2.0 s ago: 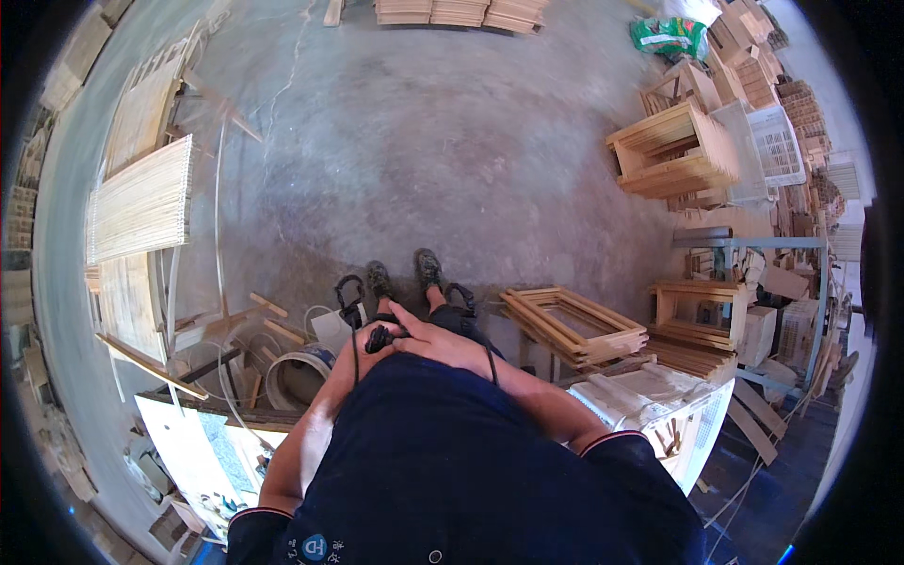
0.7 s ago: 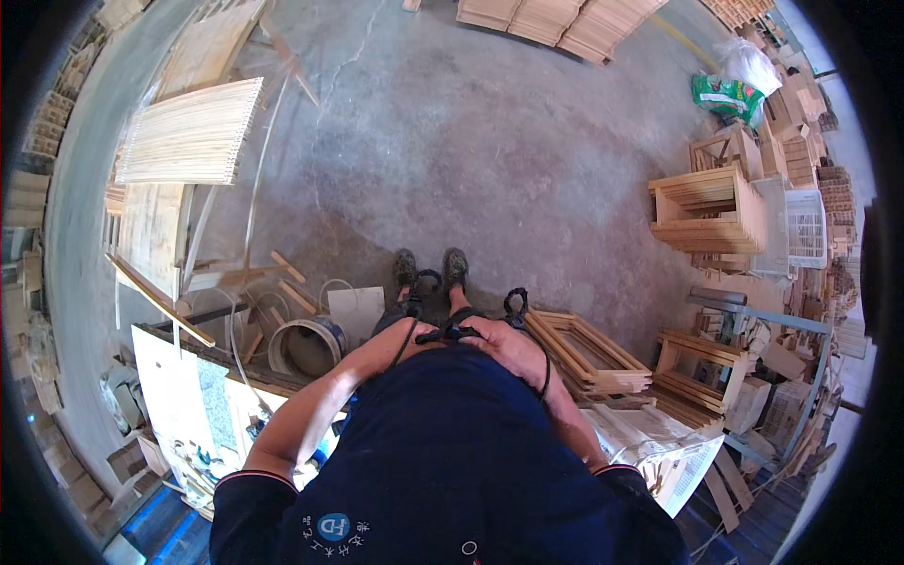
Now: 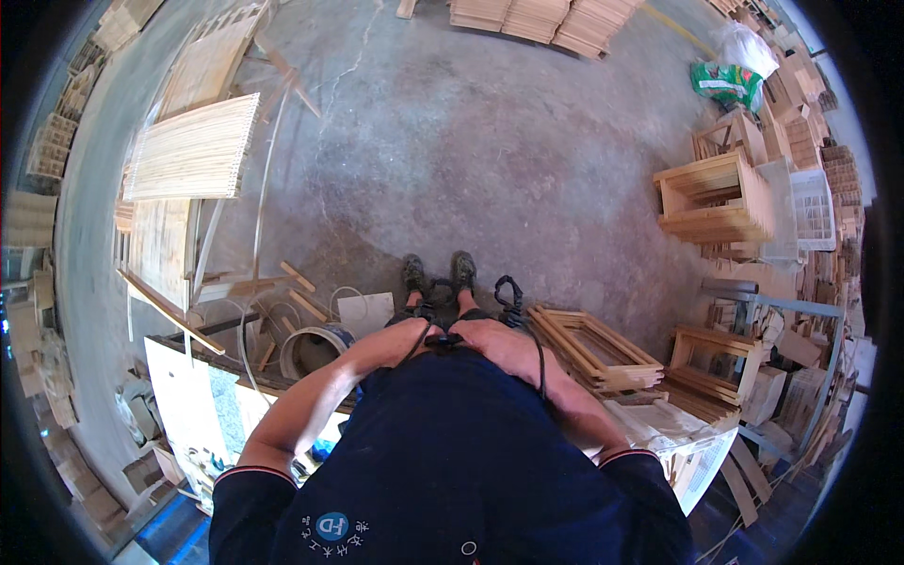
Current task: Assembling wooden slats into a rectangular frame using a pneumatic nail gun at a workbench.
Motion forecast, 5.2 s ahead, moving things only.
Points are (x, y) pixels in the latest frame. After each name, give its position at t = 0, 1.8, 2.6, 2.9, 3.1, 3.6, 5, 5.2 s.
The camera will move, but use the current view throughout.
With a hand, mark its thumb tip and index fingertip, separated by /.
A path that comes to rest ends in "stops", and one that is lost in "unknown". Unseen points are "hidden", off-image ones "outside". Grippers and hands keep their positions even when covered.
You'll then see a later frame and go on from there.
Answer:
left hand: (437, 353)/(442, 346) (266, 381)/(269, 401) (249, 302)/(258, 312) (259, 289)/(266, 301) (266, 282)/(277, 294) (287, 187)/(301, 191) (400, 232)/(404, 164) (426, 219)/(425, 160)
right hand: (458, 350)/(456, 345) (573, 328)/(571, 338) (636, 317)/(613, 332) (758, 374)/(739, 371) (740, 285)/(723, 281) (504, 214)/(504, 219) (440, 241)/(424, 196) (439, 241)/(438, 183)

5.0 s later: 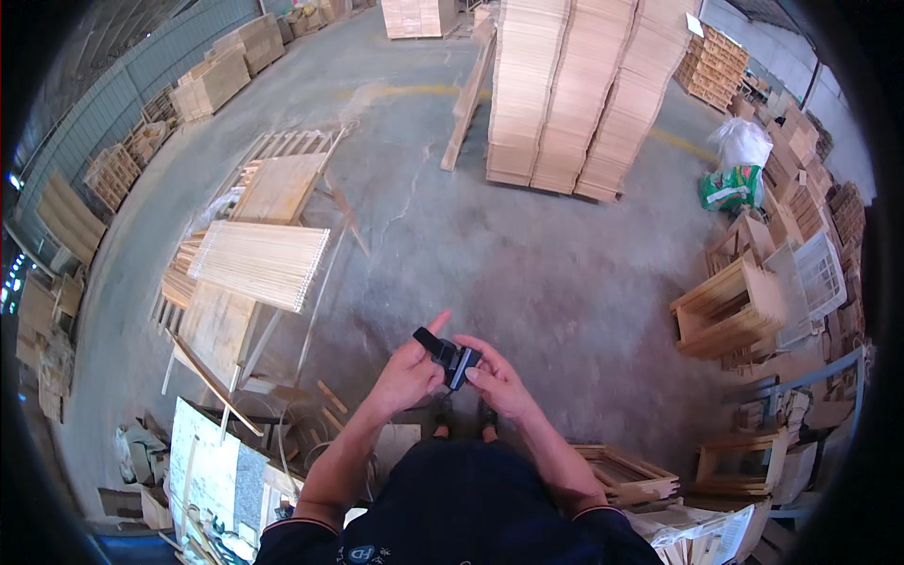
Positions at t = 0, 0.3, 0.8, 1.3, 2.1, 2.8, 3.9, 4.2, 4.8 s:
left hand: (441, 363)/(447, 315) (460, 356)/(462, 313) (443, 337)/(448, 317) (458, 275)/(421, 249) (470, 287)/(474, 291) (441, 297)/(450, 298) (378, 321)/(385, 321) (370, 377)/(374, 381) (460, 377)/(463, 377)
right hand: (469, 371)/(460, 339) (469, 371)/(471, 330) (457, 379)/(458, 364) (437, 377)/(433, 373) (456, 381)/(453, 382) (444, 391)/(443, 391) (560, 400)/(565, 400) (533, 471)/(537, 481) (546, 401)/(545, 403)

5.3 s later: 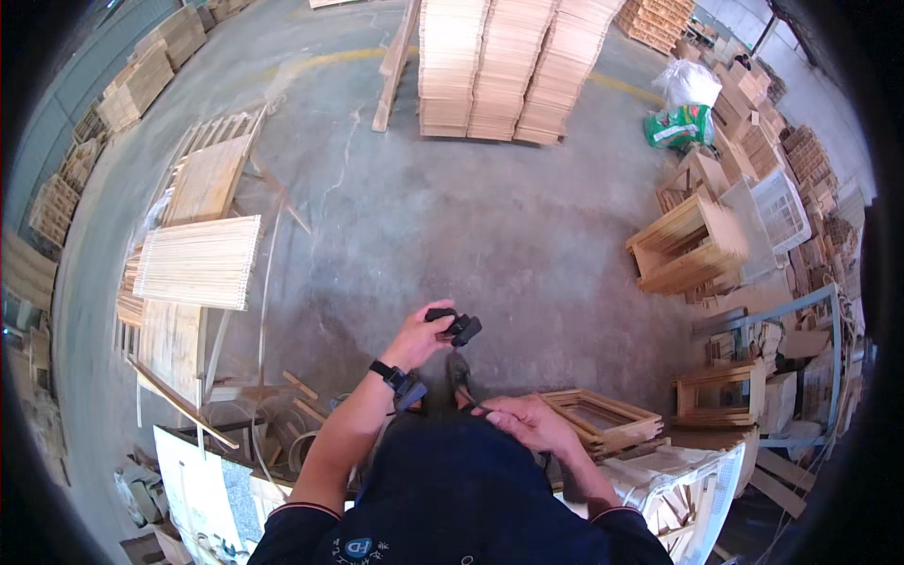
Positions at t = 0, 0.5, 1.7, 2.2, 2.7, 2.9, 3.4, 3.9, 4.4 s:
left hand: (450, 316)/(450, 300) (455, 336)/(456, 325) (453, 348)/(465, 320) (479, 347)/(495, 312) (451, 335)/(465, 304) (441, 331)/(460, 307) (414, 318)/(419, 302) (422, 317)/(428, 314) (435, 333)/(436, 333)
right hand: (493, 416)/(480, 408) (484, 339)/(465, 338) (481, 370)/(469, 355) (460, 367)/(448, 351) (431, 355)/(418, 343) (420, 370)/(413, 354) (431, 346)/(422, 342) (444, 308)/(429, 292) (421, 313)/(433, 261)

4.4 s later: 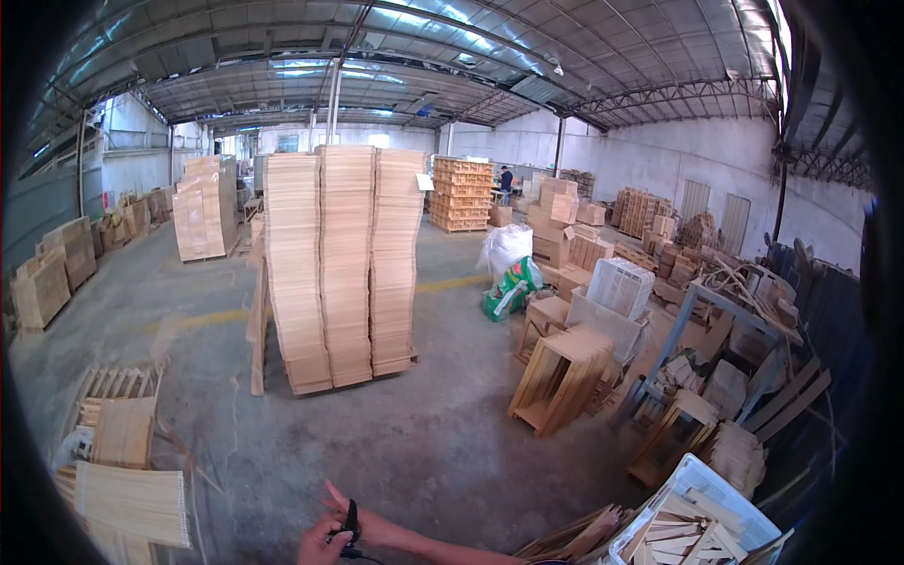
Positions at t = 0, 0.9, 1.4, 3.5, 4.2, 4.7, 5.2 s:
left hand: (346, 532)/(348, 532) (368, 536)/(366, 535) (364, 545)/(364, 546) (335, 506)/(345, 504) (339, 494)/(344, 504) (339, 513)/(338, 521) (323, 528)/(336, 522)
right hand: (333, 524)/(328, 488) (319, 517)/(310, 504) (333, 538)/(331, 531) outside outside outside outside

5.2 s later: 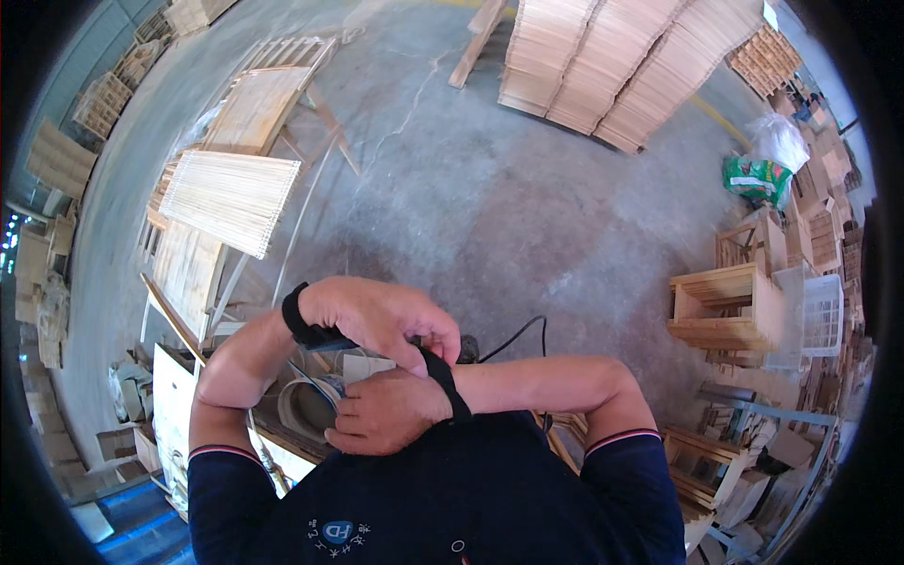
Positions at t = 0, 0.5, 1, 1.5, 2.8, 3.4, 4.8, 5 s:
left hand: (421, 379)/(446, 368) (430, 379)/(458, 375) (465, 373)/(488, 378) (486, 325)/(501, 316) (485, 311)/(493, 303) (475, 301)/(483, 294) (346, 345)/(342, 339) (351, 389)/(345, 386)
right hand: (362, 442)/(338, 430) (361, 456)/(338, 444) (361, 457)/(335, 443) (370, 329)/(345, 307) (440, 204)/(436, 188) (436, 198)/(430, 189) (491, 288)/(494, 284) (540, 345)/(542, 341)

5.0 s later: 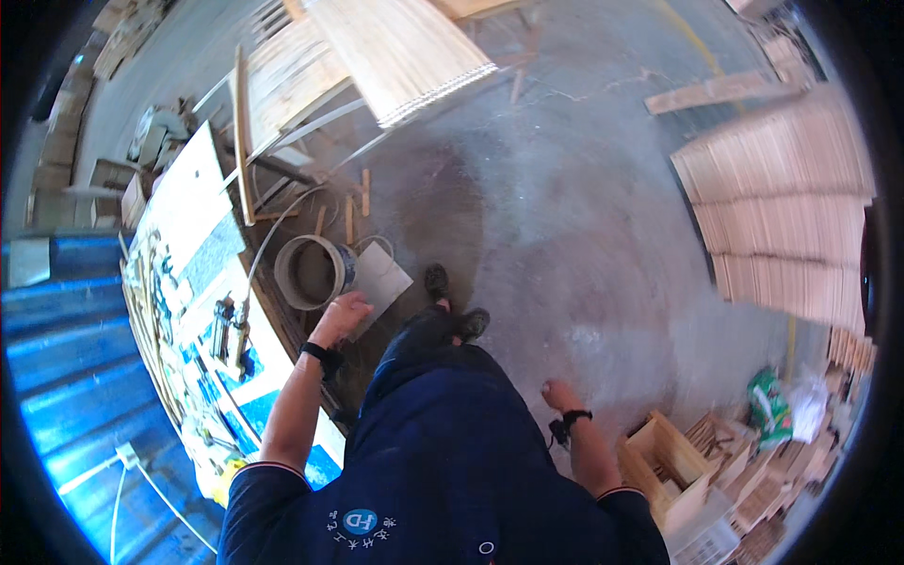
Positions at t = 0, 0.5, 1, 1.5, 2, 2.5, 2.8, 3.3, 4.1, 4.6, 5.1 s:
gold pneumatic nail gun: (229, 332) (229, 332) (229, 332) (229, 332) (229, 332) (237, 344) (238, 345) (235, 349) (231, 361) stops
left hand: (371, 307)/(366, 296) (348, 249)/(353, 253) (329, 387)/(328, 383) (464, 439)/(471, 436) (299, 423)/(294, 423) (375, 475)/(373, 477) (377, 502)/(378, 497) (372, 512)/(368, 507) (287, 523)/(287, 520) (322, 505)/(323, 502) (384, 494)/(382, 500)
right hand: (543, 389)/(545, 385) (561, 255)/(562, 255) (349, 92)/(350, 99) (159, 223)/(165, 221) (261, 309)/(261, 309) (258, 345)/(235, 346) (253, 341)/(231, 343) (247, 335)/(226, 341) (319, 509)/(329, 502) (290, 419)/(288, 417) (229, 335)/(235, 334)

